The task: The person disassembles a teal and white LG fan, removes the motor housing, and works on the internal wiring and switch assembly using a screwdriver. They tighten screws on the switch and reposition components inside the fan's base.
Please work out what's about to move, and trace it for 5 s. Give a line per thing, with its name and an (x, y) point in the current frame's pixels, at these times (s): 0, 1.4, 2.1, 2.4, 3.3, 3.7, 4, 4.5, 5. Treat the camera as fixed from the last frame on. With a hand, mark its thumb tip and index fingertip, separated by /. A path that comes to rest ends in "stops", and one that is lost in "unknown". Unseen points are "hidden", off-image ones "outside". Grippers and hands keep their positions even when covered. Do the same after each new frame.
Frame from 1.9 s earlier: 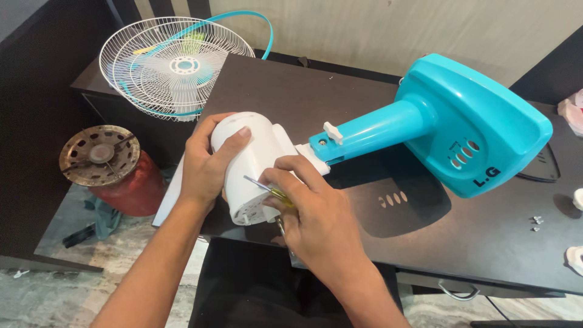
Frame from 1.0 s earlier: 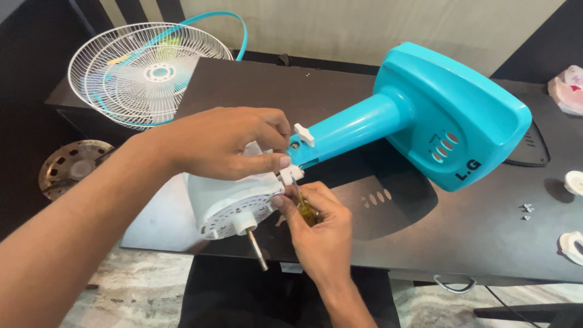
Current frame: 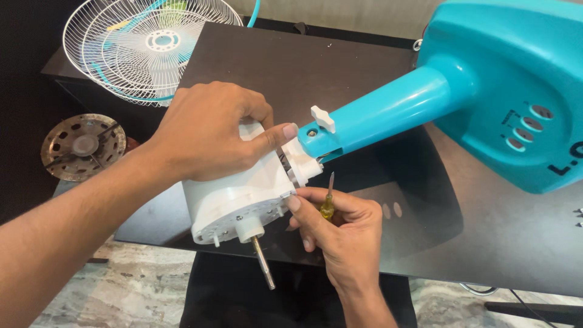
teal and white fan body: (378, 114) (378, 64) (394, 68) (386, 64) (409, 76) (403, 78) (399, 75) (388, 70) (381, 62)
yellow-handled screwdriver: (328, 206) (340, 206) (370, 219) (363, 216) (366, 258) (355, 258) (353, 257) (348, 246) (346, 238)
left hand: (294, 135)/(264, 138) (299, 213)/(285, 167) (290, 244)/(307, 188) (284, 240)/(301, 184) (294, 249)/(308, 196) (293, 249)/(305, 198) (294, 247)/(306, 196) (295, 244)/(302, 191) (301, 243)/(304, 190)
right hand: (294, 203)/(294, 191) (304, 205)/(310, 189) (312, 213)/(317, 190) (307, 213)/(316, 189) (353, 263)/(361, 238) (345, 263)/(349, 235) (348, 263)/(346, 239) (347, 249)/(345, 227) (345, 254)/(348, 222)

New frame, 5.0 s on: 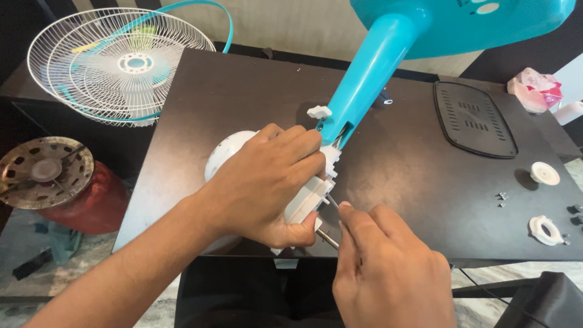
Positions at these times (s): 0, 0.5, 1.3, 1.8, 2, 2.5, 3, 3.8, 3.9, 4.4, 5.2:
teal and white fan body: (366, 80) (373, 83) (385, 90) (393, 88) (391, 92) (396, 90) (395, 89) (395, 91) (398, 90) (395, 88) (390, 85)
yellow-handled screwdriver: (346, 219) (346, 210) (373, 233) (373, 229) (368, 231) (369, 236) (370, 238) (364, 236) (364, 237) (367, 251) (379, 273)
left hand: (312, 226)/(311, 181) (315, 230)/(316, 185) (317, 228)/(321, 185) (317, 228)/(325, 183) (316, 228)/(327, 185) (317, 229)/(323, 184) (317, 229)/(322, 184) (320, 224)/(315, 180) (317, 223)/(314, 181) (312, 224)/(306, 188) (309, 225)/(302, 186)
right hand: (347, 231)/(347, 206) (336, 205)/(338, 202) (354, 231)/(356, 217) (354, 223)/(353, 211) (349, 221)/(344, 216) (348, 221)/(343, 211) (348, 221)/(344, 213) (343, 221)/(339, 213) (343, 223)/(339, 217) (354, 236)/(351, 227) (372, 264)/(357, 253)

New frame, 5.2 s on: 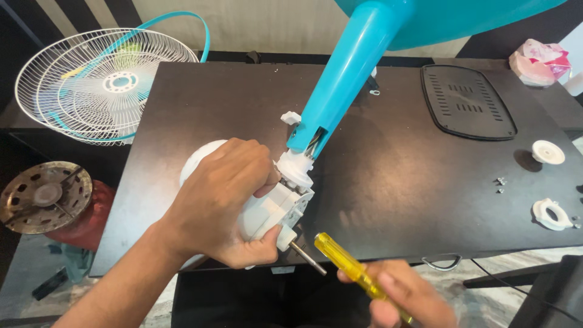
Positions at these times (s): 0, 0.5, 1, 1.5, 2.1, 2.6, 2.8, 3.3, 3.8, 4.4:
yellow-handled screwdriver: (359, 275) (323, 243) (318, 247) (341, 267) (312, 232) (337, 253) (310, 237) (316, 234) (312, 232) (318, 252)
right hand: (352, 266)/(335, 256) (338, 255)/(360, 231) (333, 276)/(343, 262) (353, 276)/(352, 258) (336, 267)/(334, 265) (338, 293)/(348, 283) (334, 282)/(335, 268) (318, 264)/(325, 251) (334, 262)/(332, 257) (317, 264)/(326, 259)

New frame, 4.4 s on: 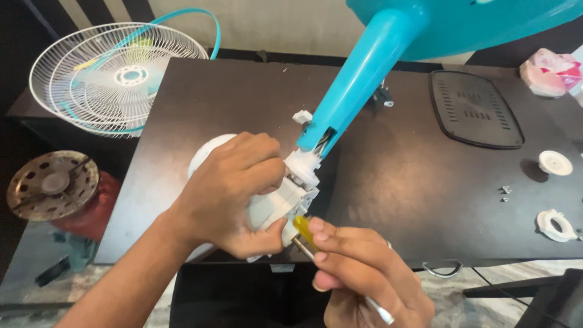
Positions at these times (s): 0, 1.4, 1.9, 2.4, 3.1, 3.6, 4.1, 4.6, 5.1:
teal and white fan body: (353, 82) (349, 123) (349, 130) (354, 132) (388, 119) (384, 137) (361, 146) (362, 148) (356, 143)
yellow-handled screwdriver: (321, 250) (318, 231) (321, 236) (339, 230) (346, 150) (346, 149) (320, 155) (324, 156) (512, 257)
left hand: (277, 227)/(264, 191) (193, 178)/(170, 138) (191, 175)/(175, 141) (235, 246)/(185, 142) (235, 224)/(178, 101) (191, 229)/(140, 27) (186, 205)/(200, 92) (198, 191)/(211, 108) (208, 239)/(144, 190)
right hand: (319, 261)/(328, 257) (295, 217)/(280, 199) (294, 217)/(276, 205) (328, 204)/(307, 194) (353, 160)/(338, 120) (337, 158)/(335, 111) (330, 163)/(326, 128) (318, 181)/(326, 133) (457, 222)/(486, 196)

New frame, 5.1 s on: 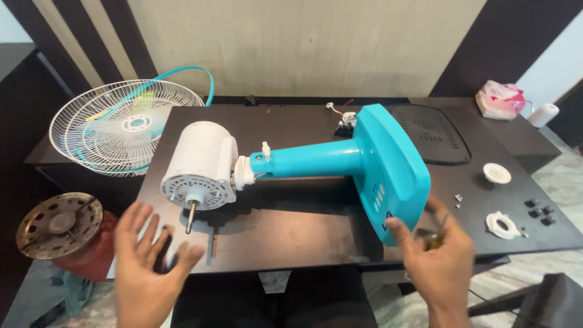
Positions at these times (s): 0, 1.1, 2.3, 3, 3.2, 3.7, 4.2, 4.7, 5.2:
teal and white fan body: (312, 159) (269, 147) (264, 150) (246, 152) (252, 150) stops
yellow-handled screwdriver: (434, 241) hidden (359, 97) (416, 124) (408, 131) (386, 139) (391, 137) (391, 163) (387, 215)
bundled white power cord with plug: hidden (335, 95) (332, 98) (369, 132) (364, 127) (355, 135) (366, 148) (375, 164) (375, 164)
white cylindrical capacitor: (349, 118) (349, 118) (349, 118) (349, 118) (349, 118) (349, 118) (349, 118) (374, 170) (368, 203)
left hand: (196, 245)/(143, 206) (161, 133)/(171, 133) (158, 127)/(153, 124) (147, 125)/(138, 122) (143, 142)/(129, 141) (178, 178)/(176, 180) (162, 173)/(182, 180) (151, 218)/(175, 205) (234, 257)/(199, 224)
right hand: (391, 215)/(414, 195) (242, 239)/(257, 224) (341, 104)/(345, 114) (390, 119)/(398, 137) (387, 132)/(390, 134) (369, 135)/(359, 123) (373, 128)/(379, 146) (372, 180)/(372, 162) (352, 200)/(371, 193)

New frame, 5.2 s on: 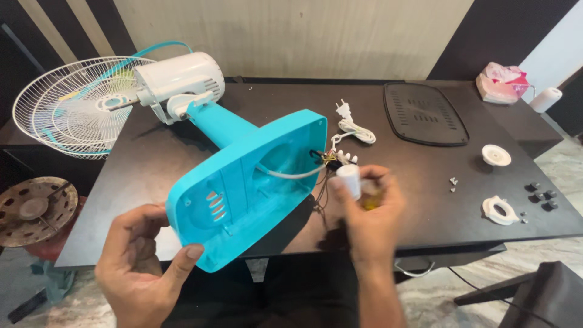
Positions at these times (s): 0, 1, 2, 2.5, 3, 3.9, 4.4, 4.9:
yellow-handled screwdriver: (371, 195) (337, 216) (406, 226) (403, 221) hidden hidden hidden hidden
bundled white power cord with plug: (355, 131) (355, 131) (355, 131) (355, 131) (355, 131) (358, 226) (360, 221) (358, 227)
white cylindrical capacitor: (349, 180) (265, 166) stops
black switch assembly with white buttons: (339, 161) (339, 161) (348, 203) (313, 220) (328, 157) (341, 194) (352, 192) (337, 195)
left hand: (201, 242)/(161, 206) (169, 235)/(139, 218) (297, 289)/(246, 263) (300, 229)/(290, 212) (320, 167)/(308, 149) (354, 175)/(366, 163) (342, 190)/(358, 145) (346, 231)/(341, 217)
right hand: (334, 179)/(354, 172) (320, 194)/(319, 174) (372, 191)/(371, 188) (379, 194)/(372, 189) (344, 197)/(336, 171) (379, 167)/(380, 160) (365, 159)/(359, 161) (356, 163)/(345, 166)

